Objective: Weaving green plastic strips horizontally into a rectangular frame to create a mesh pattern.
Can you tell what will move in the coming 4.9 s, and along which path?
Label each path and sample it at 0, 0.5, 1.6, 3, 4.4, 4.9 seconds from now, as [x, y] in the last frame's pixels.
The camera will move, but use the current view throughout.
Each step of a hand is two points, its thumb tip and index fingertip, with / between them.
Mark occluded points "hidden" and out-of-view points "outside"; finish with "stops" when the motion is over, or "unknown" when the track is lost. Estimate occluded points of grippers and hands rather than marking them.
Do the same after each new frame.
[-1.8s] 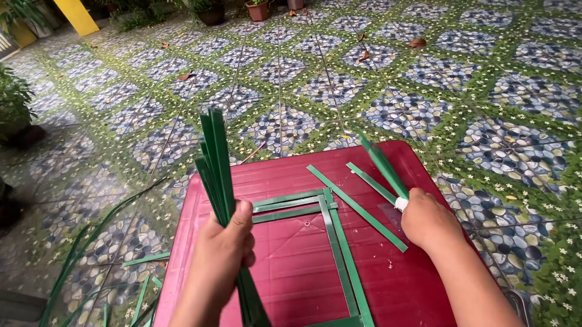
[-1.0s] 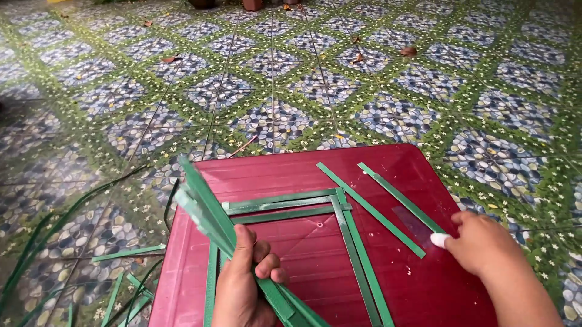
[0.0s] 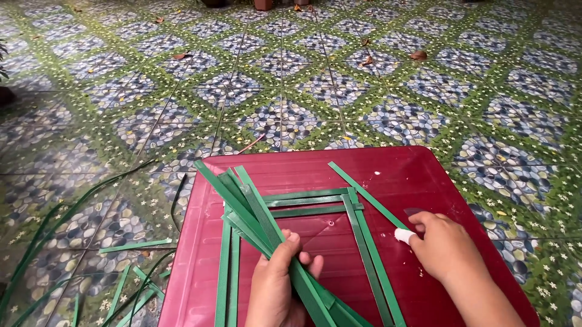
bundle of green plastic strips: [285, 259] [282, 262] [271, 255] [292, 252] [338, 197] [337, 196]
green plastic strip: [379, 207] [314, 262] hidden hidden hidden hidden
clear plastic protractor: [416, 215] [416, 215] [469, 216] hidden hidden hidden
left hand: [296, 234]/[288, 235] [300, 236]/[304, 232] [281, 230]/[270, 229] [285, 228]/[292, 224] [388, 202]/[354, 176] [393, 205]/[355, 155]
right hand: [413, 235]/[412, 221] [339, 305]/[335, 298] [466, 221]/[475, 217] outside/[349, 266] unknown

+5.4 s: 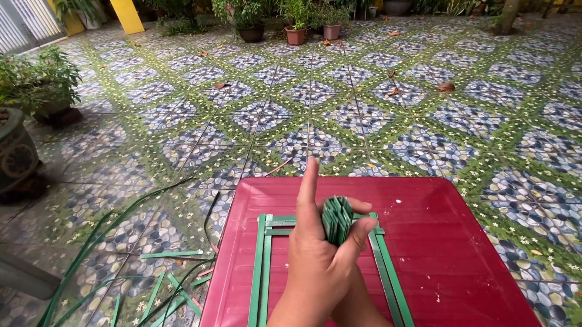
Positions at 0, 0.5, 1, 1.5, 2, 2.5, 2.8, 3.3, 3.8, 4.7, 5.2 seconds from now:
bundle of green plastic strips: [336, 221] [348, 186] [335, 197] [345, 196] [442, 243] [461, 269] [466, 261] [471, 257] [452, 260] [441, 258] [441, 258]
square green strip frame: [325, 283] [324, 275] [341, 277] [331, 277] [315, 280] [319, 279] [319, 279] [319, 279] [319, 279] [320, 283] [324, 284]
dark green strip with taped tip: [284, 233] [323, 233] [342, 238] [332, 239] [320, 237] [322, 237] stops
green plastic strip: hidden hidden hidden hidden [368, 194] [381, 204] [384, 213] [404, 232] [442, 271] hidden hidden
left hand: [367, 220]/[312, 165] [279, 274]/[255, 256] [277, 276]/[277, 260] [262, 278]/[263, 260] [256, 273]/[250, 260] [286, 261]/[273, 236] [409, 239]/[404, 214] [406, 239]/[423, 246] [427, 269]/[443, 276] [276, 258]/[259, 236] [267, 249]/[261, 242]

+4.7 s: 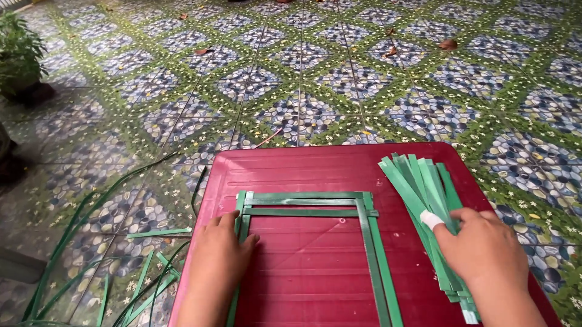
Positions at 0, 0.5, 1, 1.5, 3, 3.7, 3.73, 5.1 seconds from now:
square green strip frame: [307, 260] [310, 263] [309, 257] [307, 265] [260, 259] [275, 237] [278, 237] [353, 228]
dark green strip with taped tip: [309, 213] [311, 216] [310, 211] [310, 218] [409, 211] [416, 219] stops
left hand: [255, 237]/[236, 214] [243, 228]/[238, 221] [234, 227]/[238, 216] [232, 213]/[238, 220] outside [191, 325]/[202, 310] [192, 324]/[205, 309] [259, 244]/[267, 225]
right hand: [438, 222]/[447, 220] [372, 238]/[375, 227] [401, 225]/[394, 208] [395, 227]/[389, 214] [499, 217]/[498, 209] [384, 239]/[371, 242] [386, 238]/[374, 239] [437, 229]/[432, 214]

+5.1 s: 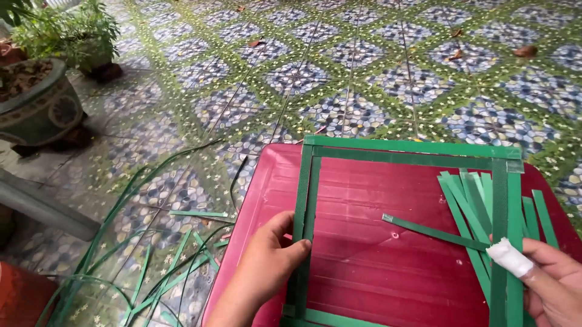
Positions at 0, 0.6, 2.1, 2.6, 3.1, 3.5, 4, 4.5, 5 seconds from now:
square green strip frame: [405, 241] [381, 241] [388, 247] [381, 250] [320, 251] [321, 245] [326, 227] [325, 218] [330, 220]
dark green strip with taped tip: [477, 245] [477, 245] [477, 245] [477, 245] [487, 243] [476, 239] [528, 223] [508, 277] [503, 287]
left hand: [306, 243]/[315, 224] [287, 224]/[300, 229] [286, 229]/[302, 216] [285, 239]/[293, 233] [246, 224]/[251, 216] [245, 220]/[250, 210] [243, 212]/[249, 203] [237, 210]/[243, 201] [238, 209]/[243, 200]
right hand: [510, 259]/[504, 241] [512, 258]/[505, 235] [508, 257]/[501, 236] [490, 260]/[485, 237] [481, 254]/[468, 238] [519, 260]/[500, 241] outside outside/[566, 294] [569, 303]/[550, 293]

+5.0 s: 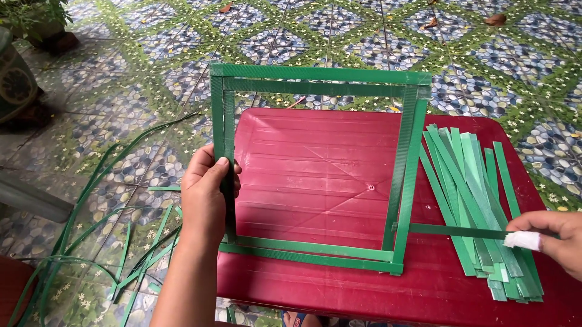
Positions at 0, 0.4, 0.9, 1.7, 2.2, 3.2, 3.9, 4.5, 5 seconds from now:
square green strip frame: [316, 171] [319, 168] [308, 160] [314, 161] [316, 161] [329, 166] [353, 180] stops
dark green strip with taped tip: [468, 233] [440, 230] [477, 212] [394, 223] [447, 181] [405, 226] [390, 243] [385, 247] [392, 229]
left hand: [225, 163]/[229, 155] [231, 164]/[235, 157] [225, 163]/[230, 151] [231, 163]/[235, 150] [232, 162]/[235, 152] [240, 164]/[244, 154] [257, 168]/[261, 157] [257, 178]/[266, 157] [262, 174]/[268, 154]
right hand: [521, 238]/[507, 232] [484, 236]/[474, 234] [543, 233]/[522, 222] [450, 231]/[420, 225] [489, 218]/[472, 204] [447, 232]/[430, 231] [438, 250]/[416, 241] [428, 252]/[411, 244] [453, 221]/[421, 226]

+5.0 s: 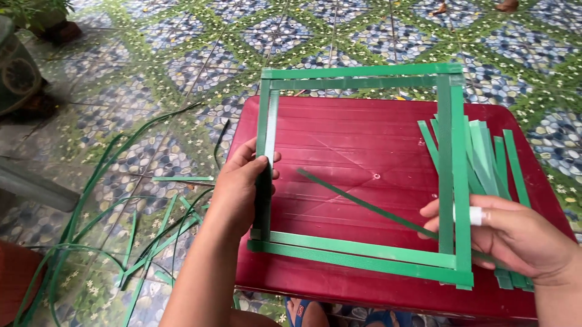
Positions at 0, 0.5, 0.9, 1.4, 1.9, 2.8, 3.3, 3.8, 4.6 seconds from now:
square green strip frame: [356, 168] [347, 168] [359, 189] [356, 196] [359, 195] [391, 157] [394, 153] stops
dark green strip with taped tip: [396, 217] [388, 240] [388, 240] [374, 241] [374, 229] [385, 189] [388, 189] [390, 190] [399, 192]
left hand: [265, 161]/[271, 140] [264, 162]/[270, 143] [308, 186]/[302, 151] [368, 236]/[366, 237] [353, 226]/[370, 222] [286, 169]/[301, 167] [288, 165]/[302, 162] [288, 163]/[301, 158] [292, 160]/[305, 159]
right hand: [459, 209]/[426, 215] [454, 203]/[437, 209] [445, 213]/[433, 215] [433, 211]/[424, 210] [442, 207]/[424, 206] [478, 187]/[458, 183] [483, 188]/[493, 178] [481, 186]/[480, 179] [484, 186]/[496, 174]

